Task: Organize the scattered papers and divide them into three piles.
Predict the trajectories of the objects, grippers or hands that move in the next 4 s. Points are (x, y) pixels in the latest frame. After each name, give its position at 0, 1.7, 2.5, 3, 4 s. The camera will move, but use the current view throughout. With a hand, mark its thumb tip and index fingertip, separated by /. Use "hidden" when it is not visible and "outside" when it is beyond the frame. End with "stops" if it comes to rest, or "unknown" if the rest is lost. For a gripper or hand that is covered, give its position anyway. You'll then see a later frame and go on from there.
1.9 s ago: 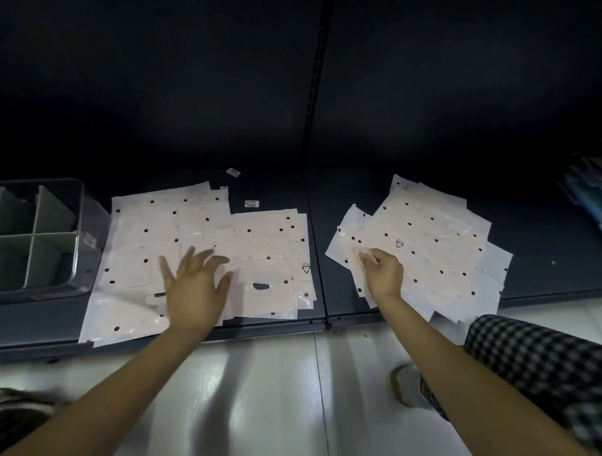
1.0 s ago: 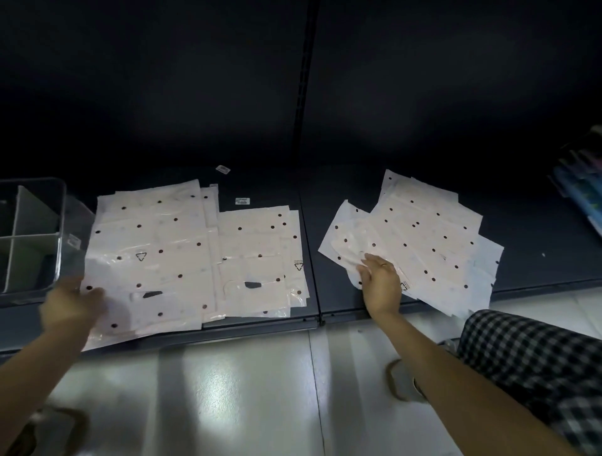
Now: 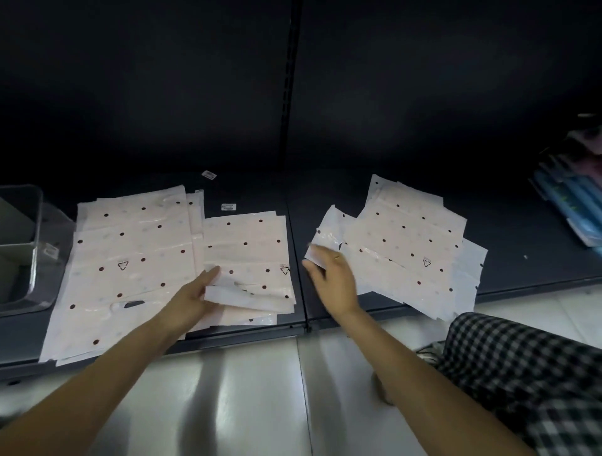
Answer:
small polka-dot bag: (246, 265) (244, 232) (244, 232) (244, 232) hidden
large polka-dot bag: (406, 256) (144, 278) (131, 279) (131, 279) hidden
large polka-dot bag: hidden (415, 249) (263, 299) (190, 290) (114, 282)
small polka-dot bag: hidden hidden (316, 260) (262, 332) (239, 270)
left hand: (216, 303)/(222, 268) (101, 300)/(68, 277) (248, 293)/(240, 241) (155, 252)/(151, 202) (179, 304)/(181, 278)
right hand: (304, 261)/(309, 248) (386, 269)/(386, 271) (247, 255)/(256, 232) (233, 264)/(234, 275) (243, 237)/(251, 220)

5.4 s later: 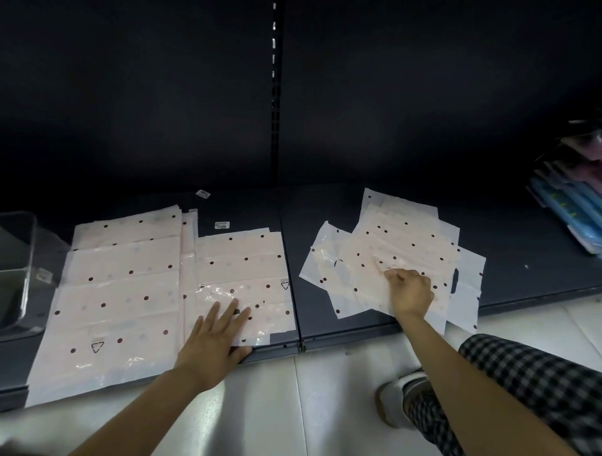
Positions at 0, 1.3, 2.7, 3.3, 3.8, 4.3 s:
small polka-dot bag: (404, 263) (244, 288) stops
large polka-dot bag: hidden (405, 267) hidden hidden (121, 296) (115, 301)
polka-dot bag: hidden hidden (393, 263) (393, 264) (391, 265) (330, 243)
left hand: (250, 341)/(244, 301) (202, 305)/(207, 296) unknown
right hand: (391, 271)/(391, 271) (378, 280)/(375, 270) (322, 286)/(341, 261) (388, 277)/(386, 274) (380, 277)/(380, 276) (331, 264)/(326, 261)

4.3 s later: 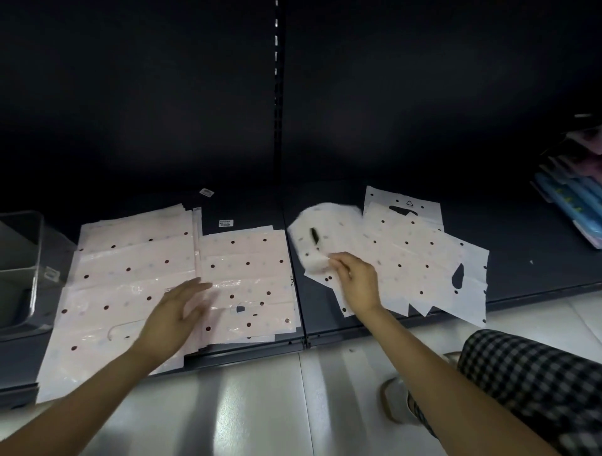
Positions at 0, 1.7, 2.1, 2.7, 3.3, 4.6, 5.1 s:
polka-dot bag: (334, 240) (234, 276) (234, 276) (234, 276) (234, 276) hidden hidden
large polka-dot bag: (456, 277) (321, 295) (215, 298) (130, 308) (112, 286) (112, 286) hidden
small polka-dot bag: hidden (408, 266) (403, 266) (390, 264) (270, 305) (242, 278) (242, 278)
large polka-dot bag: (404, 207) (404, 207) (404, 207) (404, 207) (404, 207) (213, 313) (97, 301)
left hand: (206, 303)/(213, 285) (283, 303)/(267, 266) (159, 281)/(157, 271) (119, 282)/(107, 257) (230, 283)/(223, 261) (165, 299)/(160, 271) (114, 254)/(111, 220)
right hand: (335, 261)/(330, 258) (286, 258)/(285, 265) (347, 267)/(354, 256) (372, 255)/(368, 263) (318, 255)/(323, 255) (326, 272)/(338, 263) (350, 262)/(352, 263)

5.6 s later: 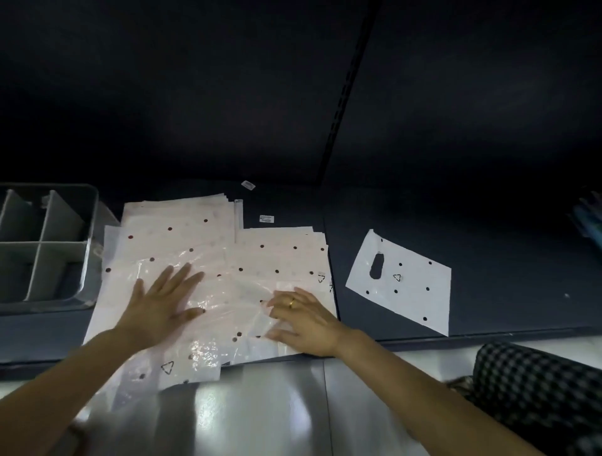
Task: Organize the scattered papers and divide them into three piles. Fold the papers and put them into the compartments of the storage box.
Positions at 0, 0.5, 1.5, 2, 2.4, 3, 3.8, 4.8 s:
large polka-dot bag: (174, 315) (147, 329) outside outside outside (57, 333) (17, 375) (63, 324)
small polka-dot bag: (403, 282) (406, 285) (277, 310) (285, 298) stops
left hand: (201, 307)/(193, 266) (181, 309)/(169, 277) (133, 368)/(155, 338) (127, 346)/(142, 352) (76, 291)/(73, 262) (174, 364)/(161, 317) (181, 373)/(174, 323) (151, 347)/(151, 304)
right hand: (269, 329)/(269, 314) (380, 297)/(390, 289) (259, 333)/(259, 297) (260, 349)/(253, 282) (227, 284)/(226, 293) (232, 277)/(244, 287) (174, 363)/(179, 318) (234, 301)/(220, 295)

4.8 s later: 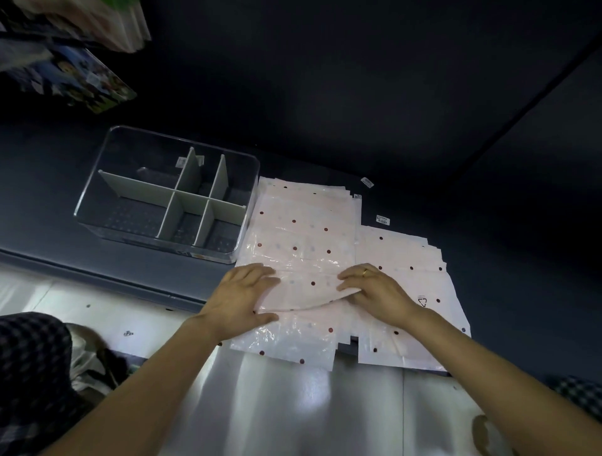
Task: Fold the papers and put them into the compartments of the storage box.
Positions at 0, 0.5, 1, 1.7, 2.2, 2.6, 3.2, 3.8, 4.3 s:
large polka-dot bag: (306, 287) (312, 257) (313, 256) (300, 251) (301, 255) (308, 260) (292, 294) (289, 274) (287, 275)
left hand: (278, 313)/(279, 274) (295, 265)/(275, 220) (305, 284)/(299, 239) (296, 283)/(296, 242) (295, 291)/(302, 254) (305, 286)/(300, 262) (263, 307)/(284, 288) (266, 280)/(263, 289) (284, 314)/(287, 270)
right hand: (350, 292)/(337, 282) (346, 254)/(363, 264) (345, 253)/(359, 263) (280, 264)/(294, 238) (319, 276)/(334, 243) (356, 294)/(344, 288) (309, 318)/(295, 297) (301, 274)/(313, 291) (304, 267)/(307, 288)

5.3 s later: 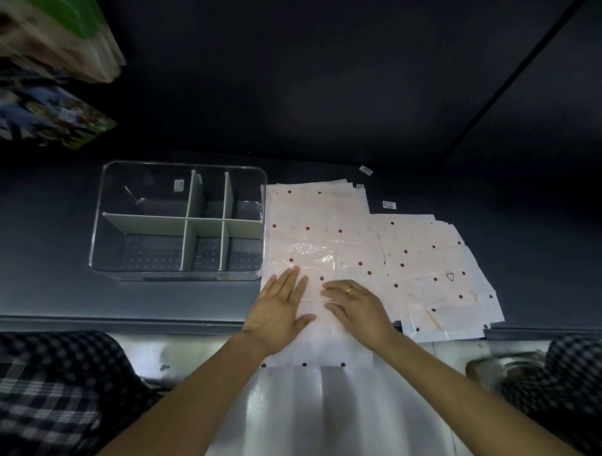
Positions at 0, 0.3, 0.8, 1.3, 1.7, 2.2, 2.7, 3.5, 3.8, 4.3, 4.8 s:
large polka-dot bag: hidden hidden hidden (307, 268) (307, 268) (307, 268) (307, 268) (317, 278) (318, 278) (335, 267) (324, 259)
large polka-dot bag: (315, 277) (313, 276) (314, 254) (233, 236) (173, 180) (137, 187) (152, 193) stops
left hand: (314, 310)/(307, 271) (309, 299)/(302, 268) (294, 248)/(289, 268) (180, 263)/(165, 267) (129, 266)/(113, 233) (128, 264)/(111, 230) (147, 237)/(139, 214) (277, 353)/(300, 319) (257, 342)/(295, 318) (287, 266)/(284, 236) (310, 343)/(305, 297)
right hand: (327, 308)/(324, 297) (347, 327)/(330, 302) (344, 260)/(329, 243) (238, 205)/(227, 212) (157, 166)/(161, 172) (92, 203)/(112, 200) (192, 219)/(186, 198) (377, 367)/(361, 336) (364, 348)/(353, 327) (391, 258)/(410, 277) (371, 235)/(375, 227)

